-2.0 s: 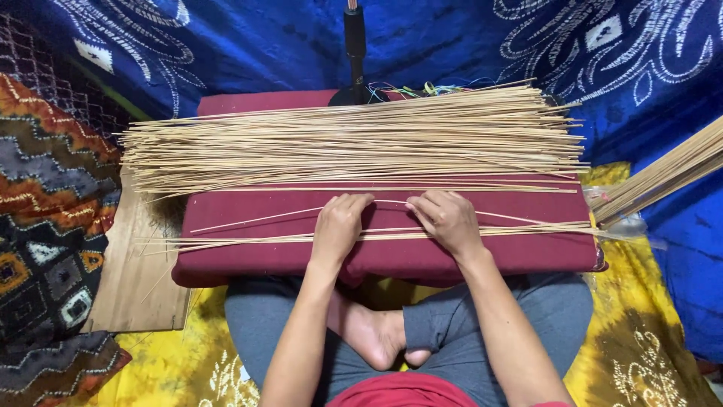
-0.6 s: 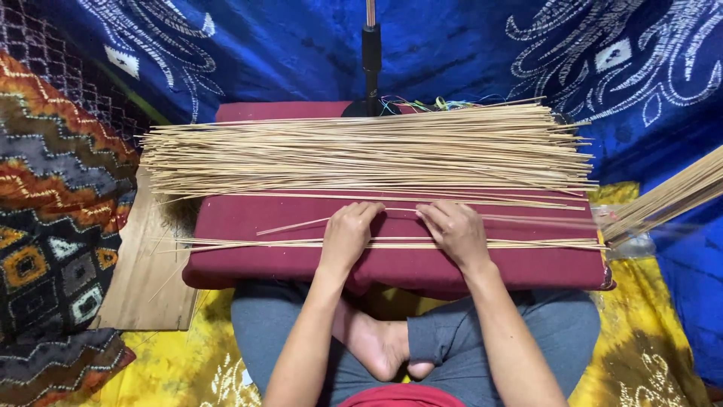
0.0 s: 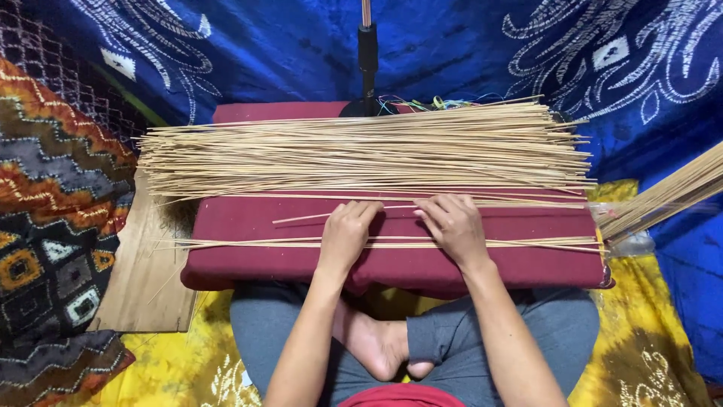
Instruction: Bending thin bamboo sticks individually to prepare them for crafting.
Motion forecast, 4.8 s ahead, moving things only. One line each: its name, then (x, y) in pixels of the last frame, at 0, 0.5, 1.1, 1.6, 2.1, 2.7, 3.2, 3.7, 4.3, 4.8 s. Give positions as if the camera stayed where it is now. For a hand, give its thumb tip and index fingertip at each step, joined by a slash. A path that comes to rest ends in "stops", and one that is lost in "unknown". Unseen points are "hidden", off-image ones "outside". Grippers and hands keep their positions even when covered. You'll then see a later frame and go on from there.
thin bamboo stick: (493, 205) (508, 209) (521, 229) (529, 238) (538, 229) (531, 234) (527, 225) (522, 235) (500, 226) (475, 211)
left hand: (362, 214)/(382, 208) (361, 210)/(379, 202) (357, 209)/(377, 199) (366, 213)/(385, 208) (363, 215)/(383, 208) (347, 210)/(365, 211) (361, 216)/(373, 212) (375, 210)/(386, 209) (380, 208)/(383, 210) (376, 207)/(379, 209)
right hand: (418, 213)/(417, 207) (430, 202)/(431, 201) (434, 205)/(432, 204) (420, 217)/(415, 215) (418, 217)/(414, 214) (407, 220)/(404, 217) (407, 217)/(405, 216) (413, 211)/(413, 209) stops

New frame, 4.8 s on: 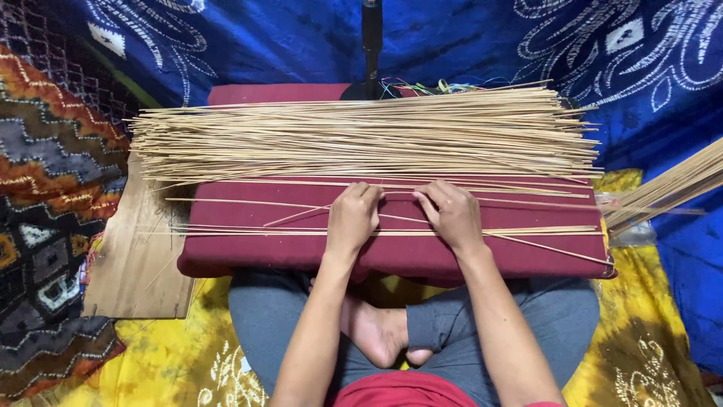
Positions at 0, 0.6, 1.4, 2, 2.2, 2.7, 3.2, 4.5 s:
thin bamboo stick: (480, 200) (461, 198) (446, 199) (413, 192) (404, 202) (397, 199) (385, 195) (340, 200)
left hand: (378, 195)/(382, 197) (376, 199)/(384, 198) (376, 197)/(386, 197) (377, 196)/(383, 194) (389, 202)/(398, 203) (391, 200)/(399, 198) (376, 197)/(386, 194) (395, 203)/(399, 199)

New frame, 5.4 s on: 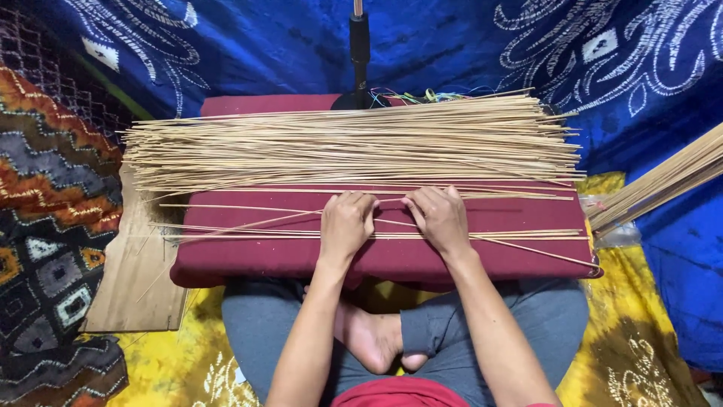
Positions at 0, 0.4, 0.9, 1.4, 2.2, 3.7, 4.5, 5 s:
thin bamboo stick: (311, 213) (298, 214) (280, 197) (268, 221) (259, 208) (377, 208) (372, 234) (372, 234)
left hand: (376, 203)/(376, 207) (386, 209)/(387, 210) (378, 203)/(380, 202) (373, 202)/(376, 202) (374, 203)/(375, 207) (371, 199)/(365, 202) (332, 218)/(331, 210) (368, 201)/(370, 197)
right hand: (406, 203)/(407, 203) (398, 208)/(399, 208) (406, 204)/(407, 204) (406, 202)/(408, 203) (405, 205)/(410, 207) (570, 224)/(565, 219) (459, 215)/(456, 211) (453, 205)/(454, 198)

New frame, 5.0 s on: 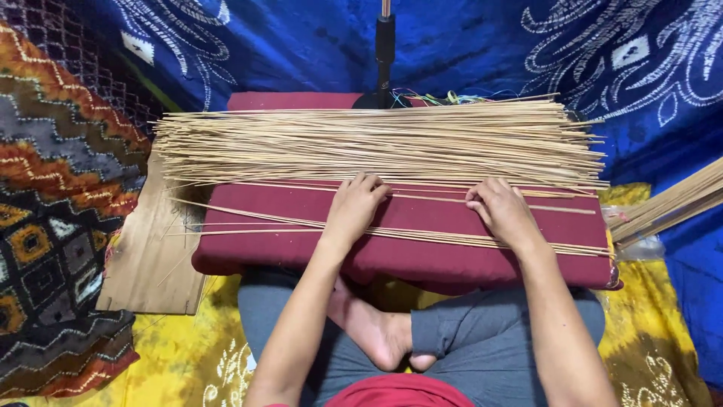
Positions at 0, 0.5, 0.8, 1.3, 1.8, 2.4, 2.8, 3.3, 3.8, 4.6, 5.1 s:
thin bamboo stick: (378, 194) (306, 187) (303, 195) (272, 214) (305, 198) (329, 195) (349, 203) (376, 199) (409, 198) (450, 206) (487, 203)
left hand: (384, 199)/(387, 195) (327, 192)/(335, 192) (354, 206)/(351, 202) (407, 210)/(405, 214) (378, 201)/(382, 200) (359, 199)/(365, 197) (375, 202)/(382, 202) stops
right hand: (470, 207)/(471, 200) (495, 212)/(489, 208) (486, 213)/(483, 212) (434, 214)/(431, 211) (476, 204)/(474, 204) (495, 200)/(491, 199) (440, 208)/(438, 209) (432, 210)/(431, 209) (484, 200)/(483, 197) (441, 210)/(438, 207) (462, 205)/(460, 204)

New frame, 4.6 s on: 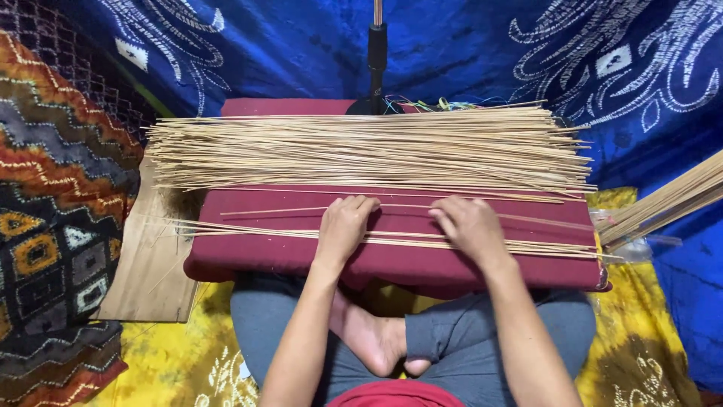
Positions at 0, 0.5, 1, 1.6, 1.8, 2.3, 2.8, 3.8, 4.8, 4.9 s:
thin bamboo stick: (443, 209) (479, 207) (488, 220) (508, 230) (528, 219) (535, 233) (533, 242) (520, 218) (473, 213) (469, 215)
right hand: (434, 213)/(431, 211) (455, 208)/(453, 208) (434, 216)/(431, 215) (426, 218)/(421, 216) (450, 208)/(443, 205) (435, 215)/(429, 211) (410, 216)/(407, 213) (415, 217)/(410, 215) (428, 211)/(428, 209) (426, 212)/(427, 212)

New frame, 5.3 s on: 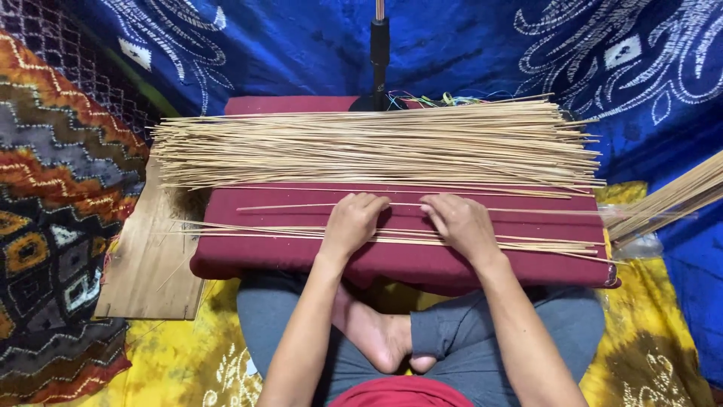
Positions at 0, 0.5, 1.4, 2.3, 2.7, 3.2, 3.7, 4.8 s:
thin bamboo stick: (460, 207) (446, 207) (402, 200) (360, 204) (327, 213) (297, 212) (277, 202) (338, 204)
left hand: (378, 205)/(387, 206) (389, 206)/(393, 207) (372, 204)/(382, 203) (392, 209)/(394, 208) (380, 205)/(385, 207) (382, 205)/(386, 209) (392, 207)/(396, 207) (393, 206)/(393, 205)
right hand: (425, 210)/(424, 205) (417, 211)/(416, 210) (434, 208)/(434, 208) (440, 210)/(440, 210) (448, 208)/(447, 207) (450, 208)/(449, 206) (440, 211)/(439, 209) (467, 213)/(465, 204)

